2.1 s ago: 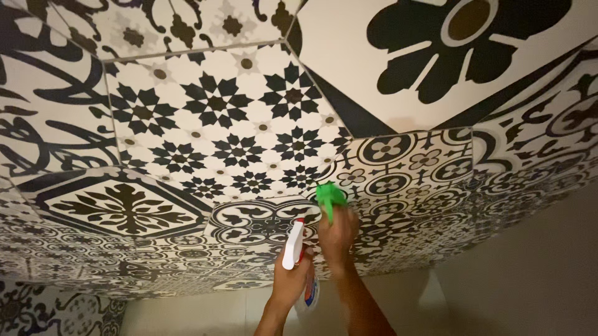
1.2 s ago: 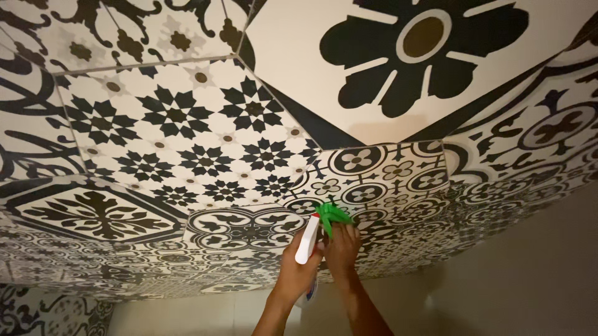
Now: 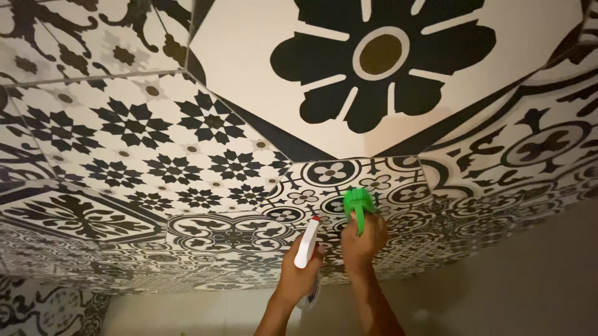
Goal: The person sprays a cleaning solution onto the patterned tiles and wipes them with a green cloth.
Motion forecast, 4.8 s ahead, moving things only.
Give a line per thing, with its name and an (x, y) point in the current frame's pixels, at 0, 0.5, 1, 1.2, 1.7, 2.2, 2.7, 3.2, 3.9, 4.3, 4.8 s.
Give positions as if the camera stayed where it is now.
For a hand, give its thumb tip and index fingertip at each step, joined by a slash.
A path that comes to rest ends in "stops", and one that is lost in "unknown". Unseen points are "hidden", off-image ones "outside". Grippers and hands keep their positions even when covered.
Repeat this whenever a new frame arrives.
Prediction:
spray bottle with white and red trigger head: (306, 247) (306, 247) (324, 242) (336, 238) (332, 235) (362, 226) (381, 231) (391, 227) (398, 219) (387, 217) (376, 211)
green scrub brush: (358, 205) (347, 207) (379, 200) (362, 219) (372, 215) (396, 207) (407, 215) (418, 218) (422, 186) (409, 201) (409, 191)
left hand: (321, 249)/(319, 239) (322, 248)/(320, 242) (339, 246)/(337, 240) (351, 242)/(347, 243) (346, 244)/(341, 243) (378, 239)/(370, 225) (396, 243)/(384, 224) (408, 237)/(396, 220) (417, 223)/(401, 203) (402, 225)/(391, 205) (399, 217)/(385, 197)
right hand: (357, 210)/(357, 220) (348, 216)/(346, 220) (381, 210)/(380, 211) (360, 232)/(362, 232) (373, 223)/(371, 228) (397, 220)/(398, 221) (408, 226)/(412, 228) (418, 230)/(422, 231) (418, 197)/(426, 202) (405, 217)/(413, 222) (405, 203)/(411, 208)

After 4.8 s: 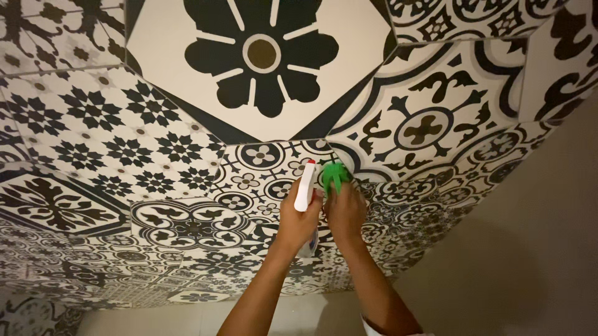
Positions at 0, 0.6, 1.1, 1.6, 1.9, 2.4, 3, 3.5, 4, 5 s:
spray bottle with white and red trigger head: (305, 190) (296, 191) (295, 196) (285, 194) (282, 193) (268, 193) (258, 193) (251, 193) (239, 191) (215, 188)
green scrub brush: (335, 175) (322, 165) (322, 168) (313, 166) (311, 163) (300, 166) (290, 178) (279, 180) (269, 177) (246, 175)
left hand: (322, 194)/(313, 179) (314, 196)/(303, 181) (309, 199)/(303, 187) (298, 198)/(292, 187) (295, 199)/(288, 184) (282, 198)/(277, 185) (272, 199)/(266, 185) (262, 200)/(259, 187) (252, 198)/(247, 183) (229, 194)/(225, 185)
right hand: (332, 185)/(337, 190) (318, 178)/(324, 179) (320, 174)/(328, 180) (311, 172)/(318, 179) (310, 170)/(315, 177) (299, 174)/(302, 179) (289, 186)/(293, 191) (281, 188)/(283, 193) (272, 189)/(273, 191) (244, 189)/(246, 193)

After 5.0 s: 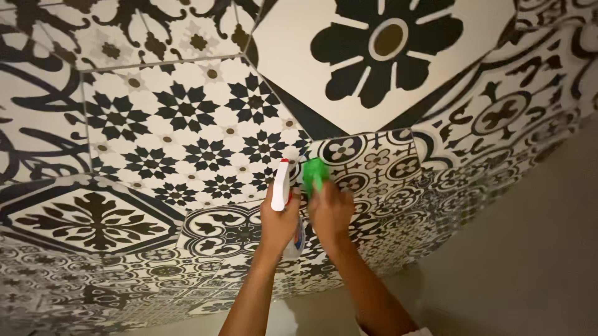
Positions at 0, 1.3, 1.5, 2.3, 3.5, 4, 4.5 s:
spray bottle with white and red trigger head: (280, 189) (262, 222) (262, 224) (323, 219) (404, 253) (422, 212) (425, 186)
green scrub brush: (316, 174) (293, 204) (289, 191) (363, 187) hidden hidden (456, 249)
left hand: (298, 195)/(290, 186) (279, 225)/(270, 215) (278, 227)/(270, 221) (340, 221)/(336, 218) (427, 248)/(410, 238) (445, 207)/(444, 225) (446, 177)/(437, 179)
right hand: (315, 188)/(319, 192) (294, 212)/(293, 216) (289, 200)/(284, 204) (362, 199)/(365, 201) unknown

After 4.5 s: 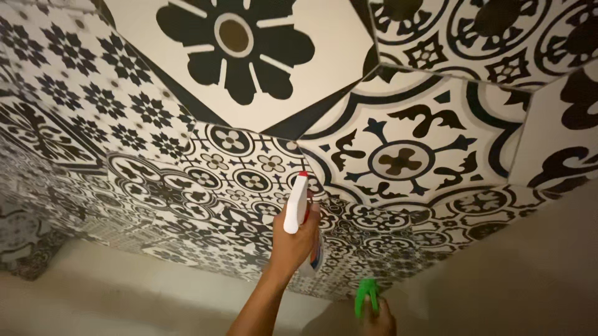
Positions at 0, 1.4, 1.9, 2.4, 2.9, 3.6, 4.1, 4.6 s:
spray bottle with white and red trigger head: (296, 208) (252, 196) (253, 200) (259, 203) (260, 203) (259, 201) (271, 198) (276, 196)
green scrub brush: (366, 295) (302, 177) (307, 175) (306, 174) (307, 179) (317, 162) (325, 163) (329, 168)
left hand: (318, 208)/(316, 208) (270, 201)/(277, 190) (271, 206)/(271, 206) (276, 209)/(281, 198) (278, 208)/(282, 193) (278, 206)/(283, 201) (289, 202)/(291, 185) (296, 201)/(296, 184)
right hand: (369, 292)/(369, 299) (299, 182)/(299, 188) (304, 180)/(306, 190) (301, 179)/(301, 190) (301, 185)/(303, 193) (311, 167)/(314, 176) (318, 168)/(320, 177) (321, 174)/(324, 176)

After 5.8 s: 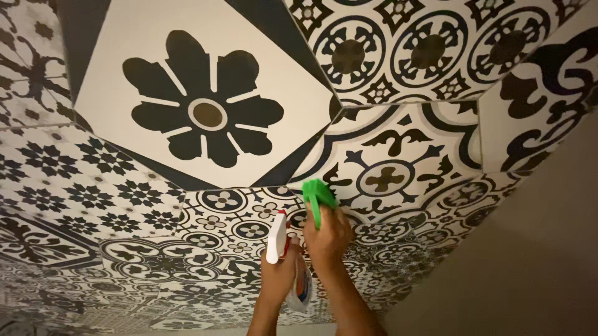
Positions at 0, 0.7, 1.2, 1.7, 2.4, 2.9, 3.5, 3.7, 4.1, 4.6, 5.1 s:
spray bottle with white and red trigger head: (277, 241) (279, 239) (286, 243) (298, 240) (319, 235) (331, 235) (346, 240) (354, 239) (366, 240) (379, 236) (397, 233)
green scrub brush: (317, 197) (330, 215) (338, 226) (345, 218) (352, 230) (366, 233) (380, 226) (395, 207) (412, 222) (428, 215) (453, 201)
left hand: (295, 240)/(292, 222) (297, 236)/(294, 221) (305, 240)/(301, 223) (316, 240)/(312, 224) (338, 236)/(333, 219) (350, 236)/(345, 219) (366, 241)/(358, 227) (374, 242)/(370, 243) (385, 244)/(378, 250) (398, 240)/(393, 242) (417, 236)/(409, 224)
right hand: (310, 204)/(317, 210) (324, 222)/(329, 225) (335, 234)/(337, 231) (341, 226)/(344, 234) (349, 238)/(353, 242) (365, 243)/(365, 246) (378, 236)/(378, 235) (392, 215)/(391, 220) (417, 228)/(415, 225) (434, 219)/(431, 220) (461, 204)/(465, 194)

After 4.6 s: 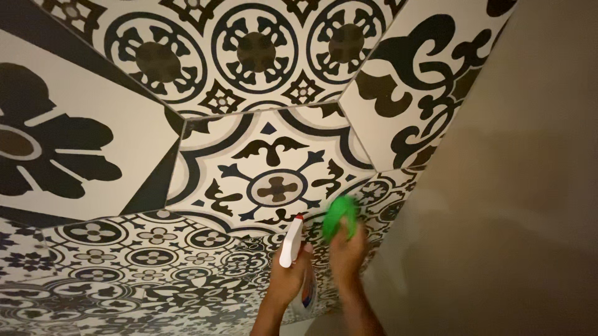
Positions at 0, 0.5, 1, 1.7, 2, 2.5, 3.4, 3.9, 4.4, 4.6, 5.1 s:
spray bottle with white and red trigger head: (292, 245) (307, 240) (349, 212) (319, 224) (313, 227) (303, 227) (287, 232) (290, 230) (271, 237) (262, 241) (240, 248)
green scrub brush: (340, 217) (358, 202) (362, 207) (370, 169) (343, 202) (336, 199) (344, 165) (345, 166) (317, 180) (299, 211) (281, 209)
left hand: (310, 248)/(307, 250) (325, 242)/(321, 229) (367, 219)/(359, 206) (336, 227)/(331, 233) (331, 229)/(329, 215) (318, 233)/(313, 236) (304, 235)/(303, 227) (309, 232)/(307, 232) (288, 238)/(286, 226) (278, 242)/(276, 222) (257, 247)/(257, 243)
right hand: (344, 221)/(344, 221) (364, 205)/(370, 193) (354, 225)/(359, 219) (376, 172)/(374, 181) (345, 211)/(344, 215) (339, 210)/(339, 208) (347, 167)/(348, 175) (349, 168)/(348, 177) (316, 188)/(318, 189) (301, 225)/(301, 210) (281, 225)/(283, 214)

